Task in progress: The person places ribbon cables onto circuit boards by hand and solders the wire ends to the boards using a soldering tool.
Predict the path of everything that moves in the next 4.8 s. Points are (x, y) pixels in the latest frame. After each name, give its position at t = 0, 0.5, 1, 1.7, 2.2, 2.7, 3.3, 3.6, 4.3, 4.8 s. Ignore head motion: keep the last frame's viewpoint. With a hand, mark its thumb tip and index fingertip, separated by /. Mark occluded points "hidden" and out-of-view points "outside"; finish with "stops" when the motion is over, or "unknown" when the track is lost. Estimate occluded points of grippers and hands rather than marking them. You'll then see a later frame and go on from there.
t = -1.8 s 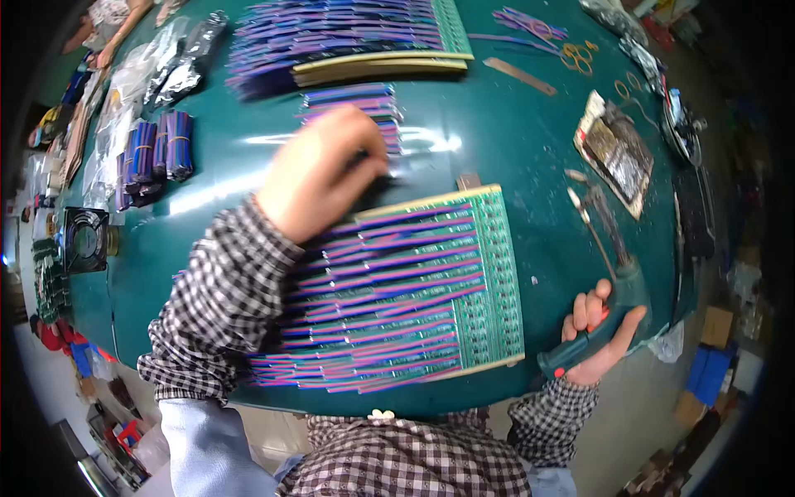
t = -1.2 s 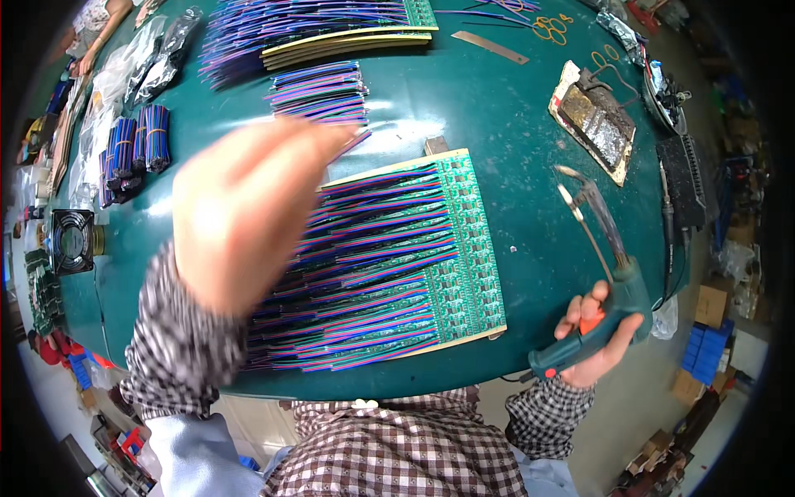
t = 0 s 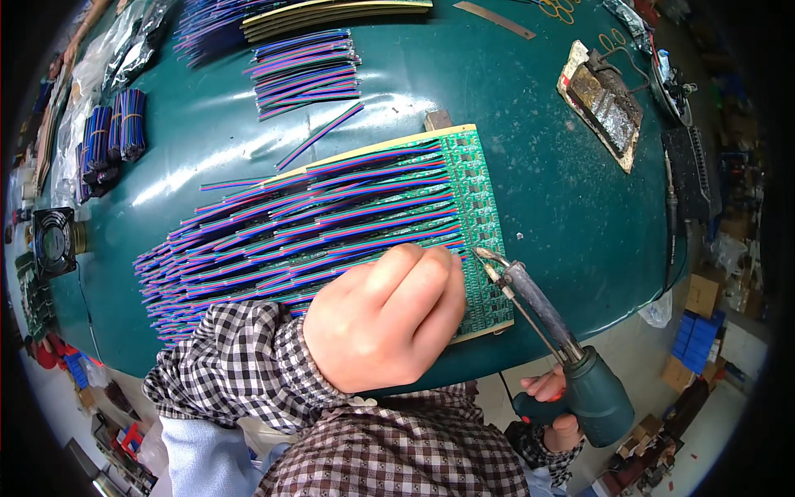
green soldering gun: (585, 368) (580, 367) (586, 370) (588, 372) (584, 371) (583, 371) (588, 373) (584, 374) (589, 374) (618, 332)
right hand: (558, 433)/(553, 361) (547, 435)/(550, 360) (561, 436)/(543, 383) (559, 440)/(549, 373) (560, 435)/(543, 377) (559, 432)/(543, 374) (559, 431)/(546, 373) (565, 434)/(538, 395) (563, 437)/(542, 384) (620, 381)/(586, 331)

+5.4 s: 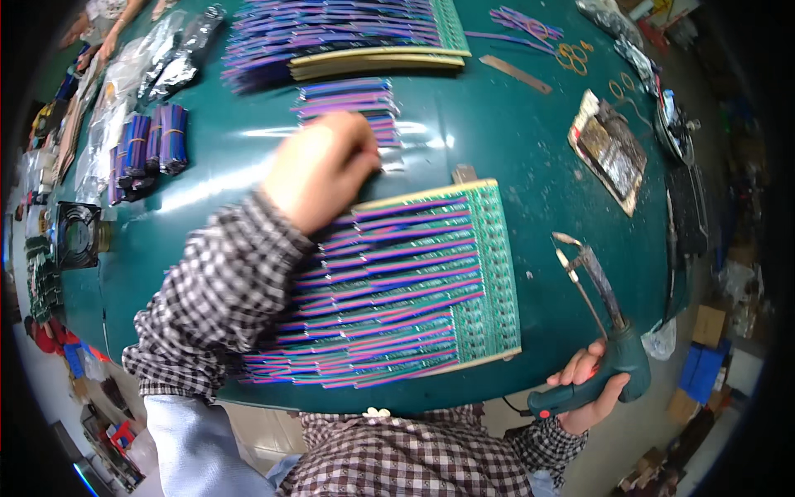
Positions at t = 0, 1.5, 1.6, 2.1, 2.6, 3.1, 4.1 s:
green soldering gun: (622, 342) (599, 392) (596, 395) (580, 398) (575, 396) (578, 397) (580, 401)
left hand: (367, 156)/(365, 149) (443, 341)/(470, 307) stops
right hand: (630, 378)/(594, 342) (585, 443)/(567, 392) (579, 450)/(564, 399) (552, 452)/(553, 391) (545, 457)/(549, 391) (550, 458)/(549, 395) (551, 462)/(550, 398)

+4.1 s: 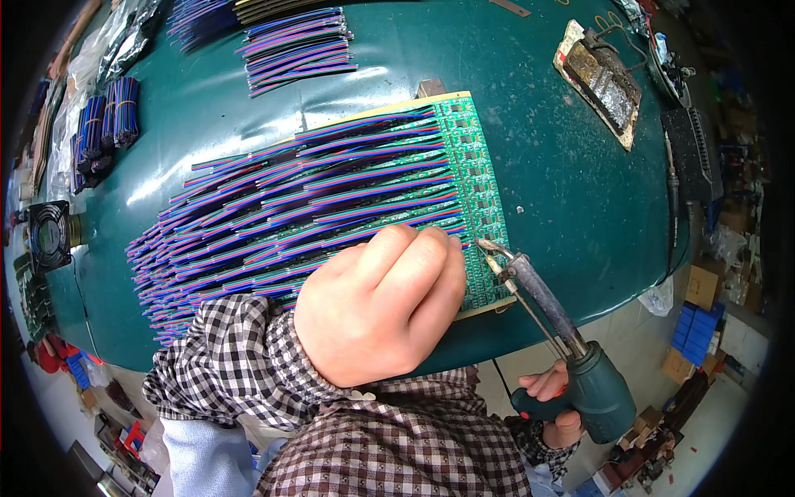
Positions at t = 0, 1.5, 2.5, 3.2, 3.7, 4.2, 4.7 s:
green soldering gun: (588, 362) (589, 365) (583, 365) (588, 366) (582, 366) (592, 364) (630, 321)
right hand: (558, 435)/(552, 357) (556, 430)/(543, 368) (546, 438)/(549, 360) (550, 437)/(551, 364) (554, 431)/(538, 379) (568, 432)/(541, 384) (629, 380)/(594, 319)

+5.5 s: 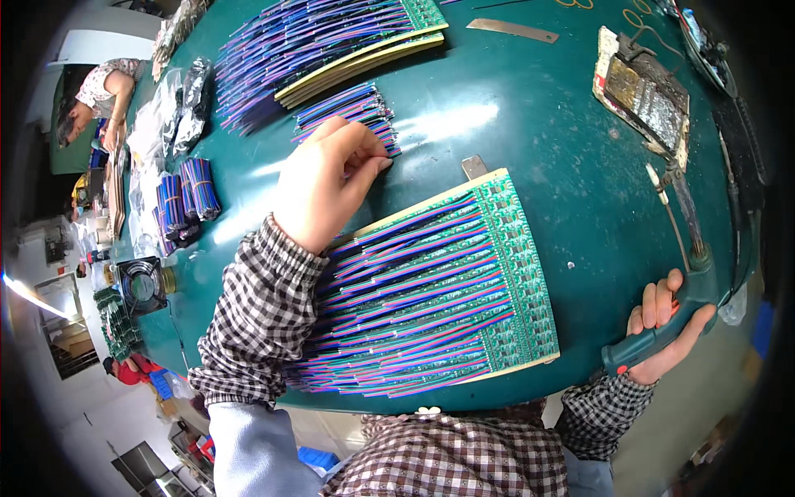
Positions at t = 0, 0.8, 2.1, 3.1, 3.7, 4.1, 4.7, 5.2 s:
green soldering gun: (699, 276) (699, 259) (627, 411) (630, 409) (627, 406) (633, 407) (629, 409) (624, 409)
multicolored ribbon cable: (383, 158) (342, 181) hidden hidden hidden hidden hidden hidden
left hand: (376, 163)/(374, 153) (347, 181)/(356, 172) (476, 353)/(499, 321) stops
right hand: (710, 308)/(672, 275) (714, 294)/(673, 263) (584, 472)/(602, 406) (578, 462)/(606, 394) (584, 467)/(603, 395) (592, 460)/(605, 399) (593, 467)/(599, 407) (587, 472)/(588, 424)

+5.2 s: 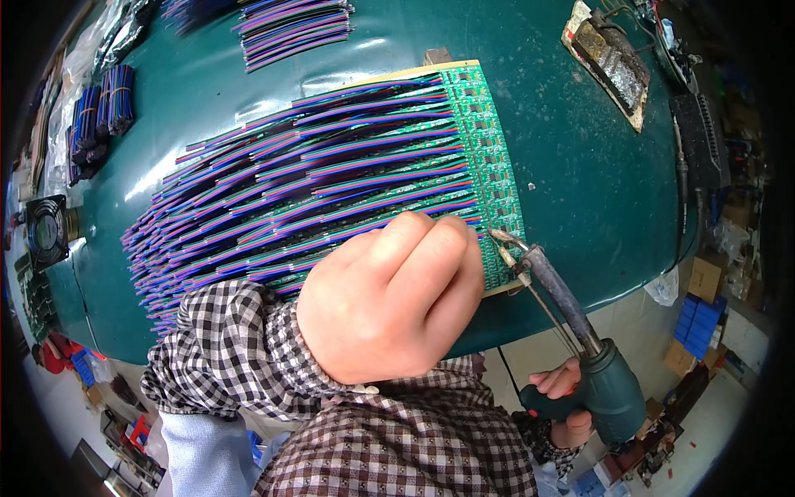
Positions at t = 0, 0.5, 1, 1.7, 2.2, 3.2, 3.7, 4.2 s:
green soldering gun: (600, 359) (602, 360) (601, 360) (599, 361) (597, 360) (602, 362) (651, 325) (716, 245)
right hand: (574, 432)/(556, 381) (577, 430)/(557, 380) (578, 426)/(559, 364) (573, 426)/(559, 368) (565, 428)/(564, 355) (572, 425)/(560, 358) (648, 385)/(617, 325) (708, 270)/(695, 236)

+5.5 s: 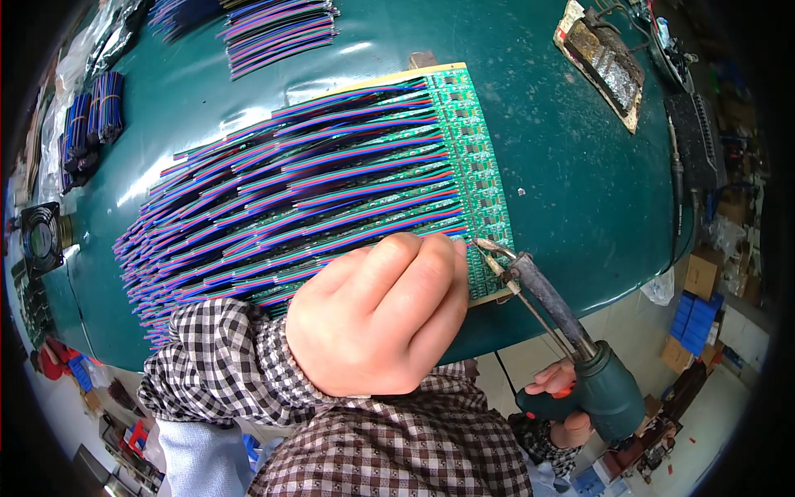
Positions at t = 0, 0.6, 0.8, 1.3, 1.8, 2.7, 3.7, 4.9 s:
right hand: (569, 432)/(550, 372) (574, 430)/(555, 382) (559, 436)/(550, 384) (561, 431)/(547, 384) (577, 426)/(563, 359) (568, 434)/(548, 387) (564, 438)/(551, 376) (558, 435)/(548, 391)

